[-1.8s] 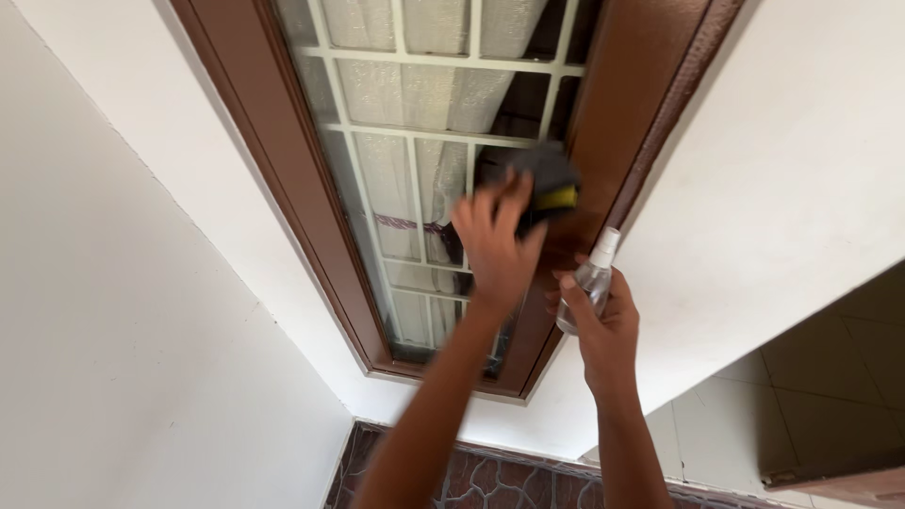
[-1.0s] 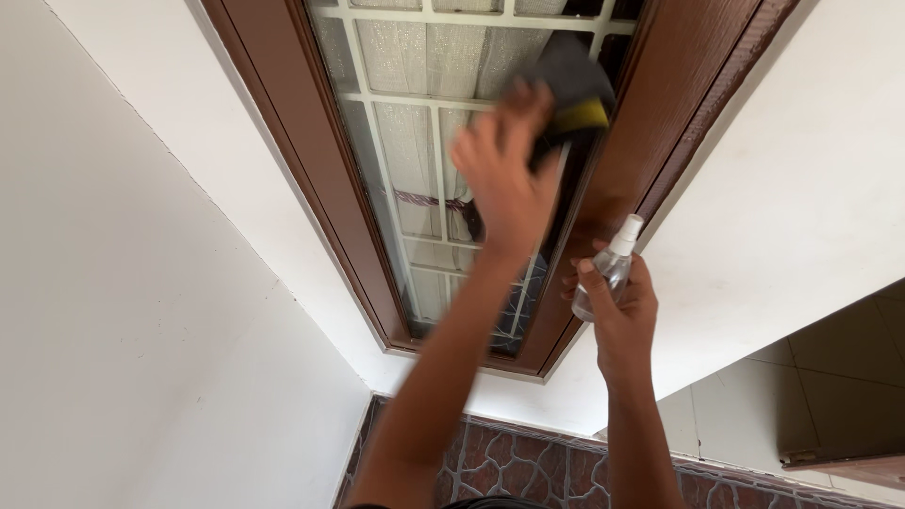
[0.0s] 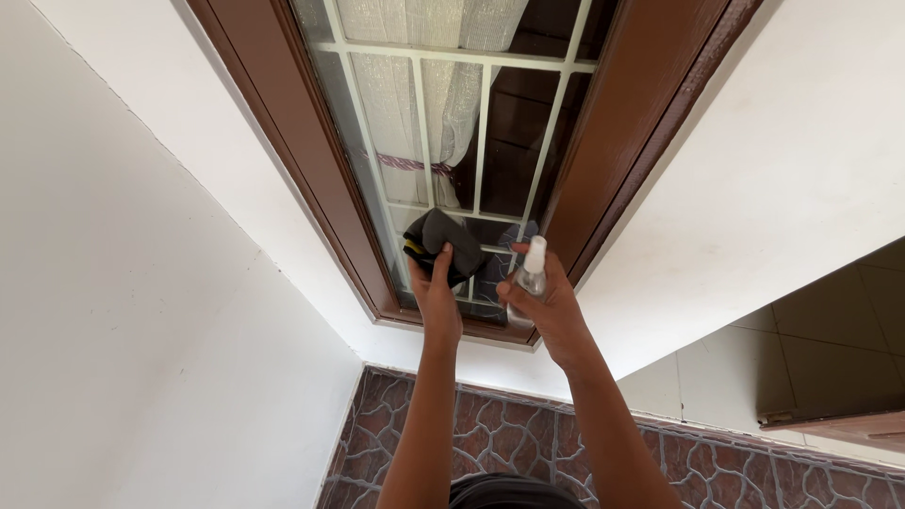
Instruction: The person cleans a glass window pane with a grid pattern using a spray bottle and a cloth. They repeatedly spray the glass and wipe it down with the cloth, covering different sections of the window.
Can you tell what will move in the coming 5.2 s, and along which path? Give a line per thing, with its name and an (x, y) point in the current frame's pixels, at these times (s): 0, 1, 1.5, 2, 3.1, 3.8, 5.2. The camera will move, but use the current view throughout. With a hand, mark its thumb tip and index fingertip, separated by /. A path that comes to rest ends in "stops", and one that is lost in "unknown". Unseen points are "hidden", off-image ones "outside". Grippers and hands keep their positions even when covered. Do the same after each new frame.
gray and yellow cloth: (443, 245) (515, 275) (532, 293) (392, 290) (388, 313) (371, 119) (355, 145)
clear spray bottle with white nozzle: (530, 279) (599, 319) (583, 314) (534, 312) (488, 267) (603, 293) (634, 278)
left hand: (443, 249)/(433, 233) (506, 281)/(502, 259) (512, 298)/(520, 281) (382, 297)/(364, 279) (384, 311)/(366, 304) (387, 156)/(362, 125) (383, 149)/(336, 149)
right hand: (504, 285)/(514, 251) (584, 327)/(587, 266) (544, 332)/(589, 265) (544, 298)/(519, 293) (489, 208)/(474, 259) (599, 286)/(590, 258) (625, 297)/(614, 260)

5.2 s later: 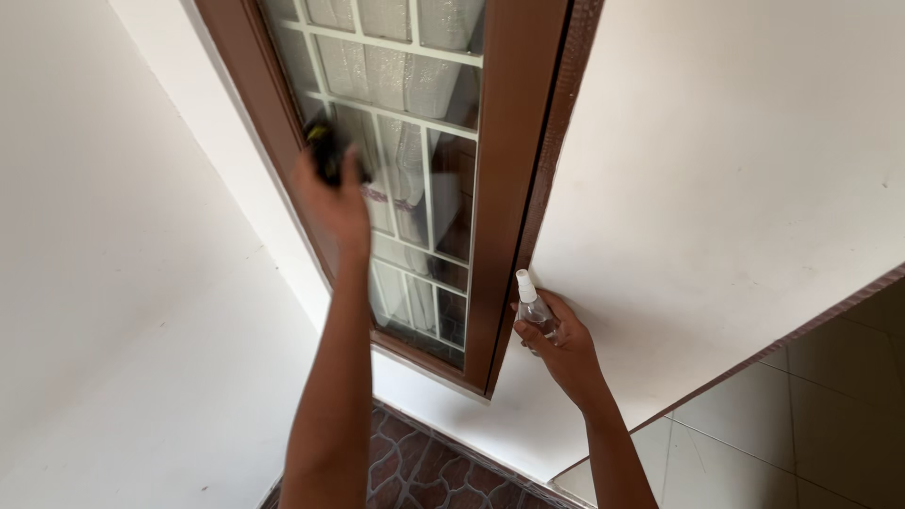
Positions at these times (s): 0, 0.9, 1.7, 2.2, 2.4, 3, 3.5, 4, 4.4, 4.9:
gray and yellow cloth: (330, 151) (440, 244) (428, 282) (408, 199) (436, 296) (416, 196) (338, 172) (450, 251) (331, 156) (449, 239)
clear spray bottle with white nozzle: (534, 311) (515, 302) (500, 298) (491, 291) (496, 290) (497, 279) (495, 285) (469, 280) (493, 294) (510, 290)
left hand: (350, 159)/(317, 152) (445, 266)/(435, 245) (431, 293)/(430, 269) (396, 225)/(385, 194) (426, 307)/(433, 280) (421, 217)/(407, 202) (344, 196)/(327, 175) (453, 272)/(442, 243) (338, 185)/(320, 156) (444, 263)/(447, 230)
right hand: (518, 323)/(525, 293) (499, 312)/(511, 289) (484, 300)/(499, 281) (472, 293)/(488, 276) (476, 292)/(491, 273) (489, 278)/(491, 261) (491, 281)/(490, 266) (454, 280)/(465, 263) (474, 291)/(486, 276) (497, 286)/(503, 269)

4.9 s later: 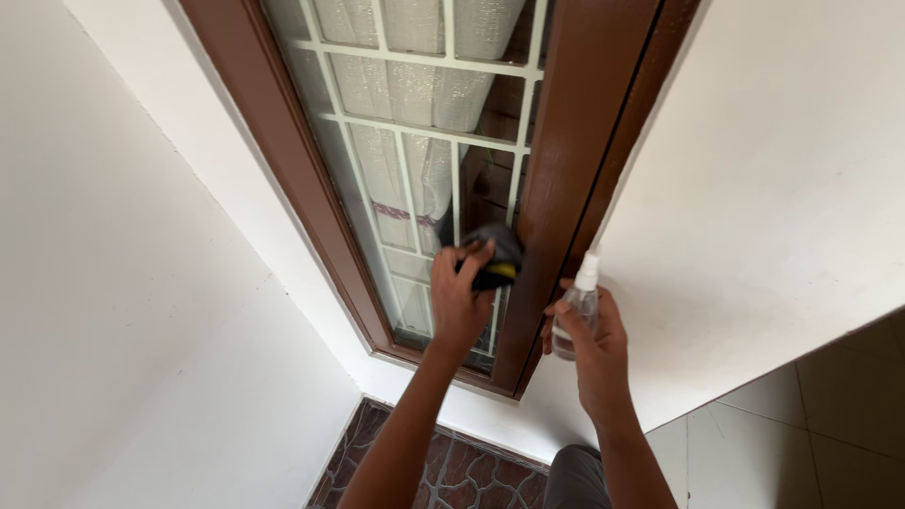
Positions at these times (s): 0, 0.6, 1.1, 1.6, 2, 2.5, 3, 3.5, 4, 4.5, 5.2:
gray and yellow cloth: (492, 256) (365, 176) (396, 196) (468, 267) (347, 160) (469, 262) (365, 154) (414, 230) (412, 179) (345, 184) (454, 221)
clear spray bottle with white nozzle: (577, 308) (564, 313) (559, 318) (583, 326) (594, 327) (588, 321) (562, 317) (546, 314) (533, 310) (525, 309) (540, 307)
left hand: (488, 281)/(490, 247) (370, 209)/(352, 176) (406, 219)/(382, 197) (470, 282)/(465, 253) (364, 176)/(339, 162) (466, 275)/(467, 247) (373, 185)/(353, 156) (412, 246)/(404, 226) (406, 214)/(394, 177) (354, 212)/(334, 182) (444, 247)/(442, 208)
right hand: (564, 306)/(563, 285) (547, 312)/(550, 293) (542, 319)/(547, 299) (564, 321)/(567, 305) (576, 326)/(579, 309) (569, 321)/(571, 305) (540, 318)/(546, 298) (524, 315)/(530, 294) (513, 312)/(519, 292) (505, 311)/(511, 292) (523, 306)/(527, 290)

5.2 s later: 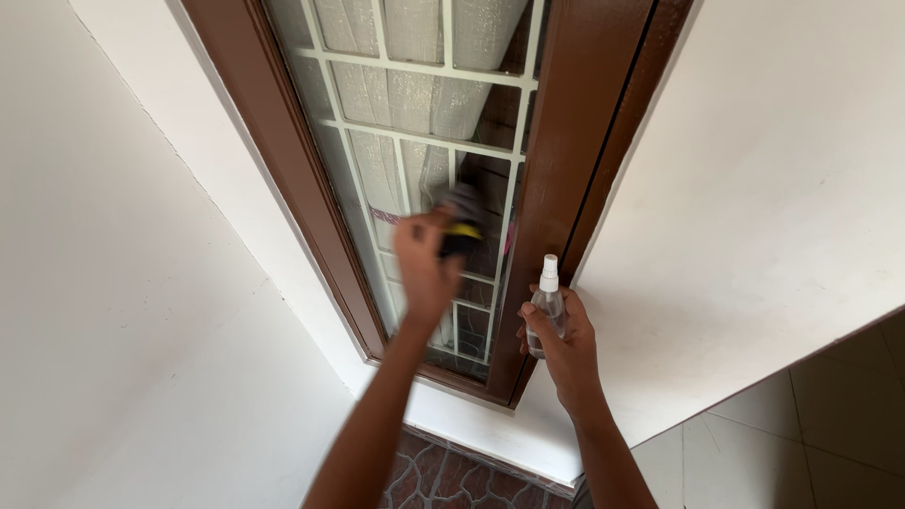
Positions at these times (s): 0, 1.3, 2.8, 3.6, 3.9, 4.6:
gray and yellow cloth: (460, 222) (339, 199) (463, 250) (474, 286) (472, 304) (379, 335)
clear spray bottle with white nozzle: (546, 307) (571, 314) (537, 305) (549, 304) (535, 309) (468, 326)
left hand: (449, 248)/(447, 209) (359, 202)/(332, 199) (466, 265)/(456, 241) (477, 287)/(462, 273) (456, 301)/(470, 287) (363, 334)/(366, 320)
right hand: (529, 306)/(532, 290) (552, 313)/(557, 296) (523, 304)/(523, 285) (518, 316)/(539, 292) (487, 337)/(538, 291) (458, 330)/(461, 313)

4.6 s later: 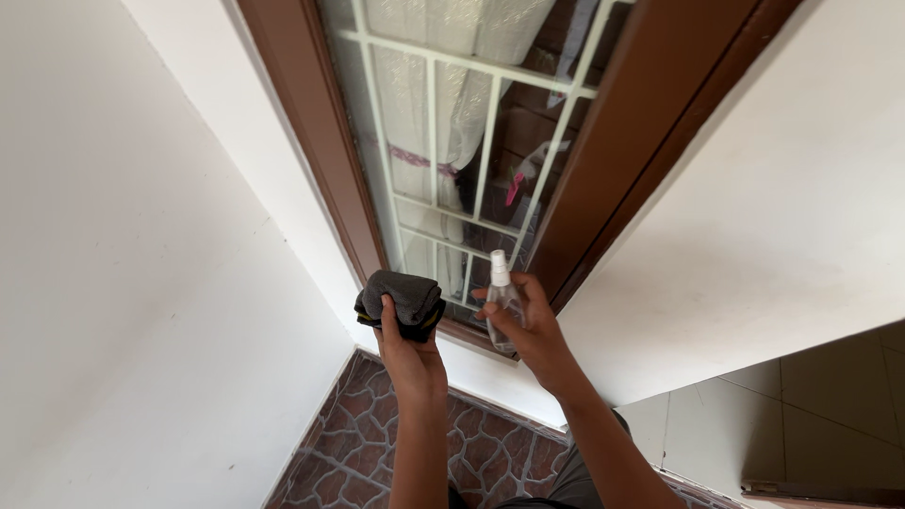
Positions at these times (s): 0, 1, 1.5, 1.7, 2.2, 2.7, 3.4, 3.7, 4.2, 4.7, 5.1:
gray and yellow cloth: (402, 304) (385, 334) (406, 286) (404, 218) (385, 224) (480, 151) (516, 185) (448, 248) (420, 130) (447, 188) (401, 239)
clear spray bottle with white nozzle: (502, 301) (446, 250) (497, 285) (540, 255) (560, 252) (568, 243) (575, 243) (573, 248) (571, 244) (577, 247) (562, 246)
left hand: (385, 304)/(386, 287) (372, 330)/(367, 325) (409, 277)/(390, 281) (411, 210)/(383, 212) (400, 222)/(376, 224) (495, 177)/(467, 148) (525, 206)/(500, 183) (462, 250)/(442, 243) (441, 150)/(410, 135) (452, 206)/(436, 180) (411, 231)/(385, 235)
right hand: (493, 305)/(494, 285) (440, 204)/(439, 253) (482, 299)/(490, 281) (530, 262)/(532, 236) (535, 270)/(564, 238) (547, 263)/(567, 232) (559, 259)/(576, 226) (559, 261)/(574, 228) (550, 257)/(573, 228) (566, 254)/(579, 233) (547, 256)/(565, 232)

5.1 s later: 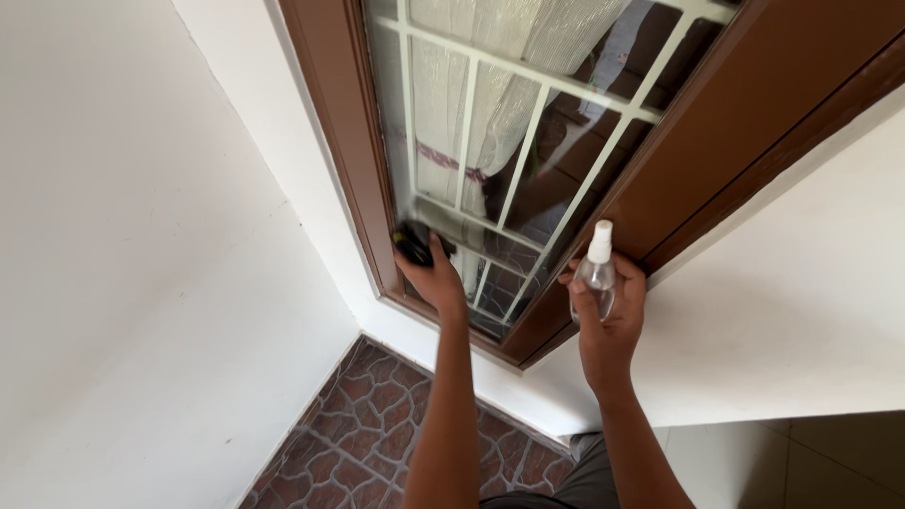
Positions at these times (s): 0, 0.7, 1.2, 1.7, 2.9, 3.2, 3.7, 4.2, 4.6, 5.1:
gray and yellow cloth: (419, 243) (538, 244) (441, 217) (400, 198) (477, 261) (453, 236) (463, 149) (499, 249) (587, 152) (514, 238)
clear spray bottle with white nozzle: (594, 274) (605, 283) (586, 280) (563, 285) (575, 283) (576, 290) (580, 292) (596, 296) (602, 295) (595, 300)
left hand: (431, 236)/(403, 237) (534, 262)/(533, 229) (456, 231)/(433, 212) (420, 204)/(392, 198) (477, 273)/(478, 247) (450, 246)/(452, 228) (453, 181)/(448, 145) (503, 257)/(503, 231) (573, 202)/(578, 138) (505, 258)/(512, 224)
right hand: (577, 283)/(598, 259) (598, 287)/(605, 263) (574, 285)/(582, 257) (546, 292)/(557, 263) (569, 283)/(569, 263) (568, 289)/(569, 270) (575, 292)/(572, 271) (592, 293)/(590, 272) (600, 291)/(599, 272) (590, 297)/(590, 279)

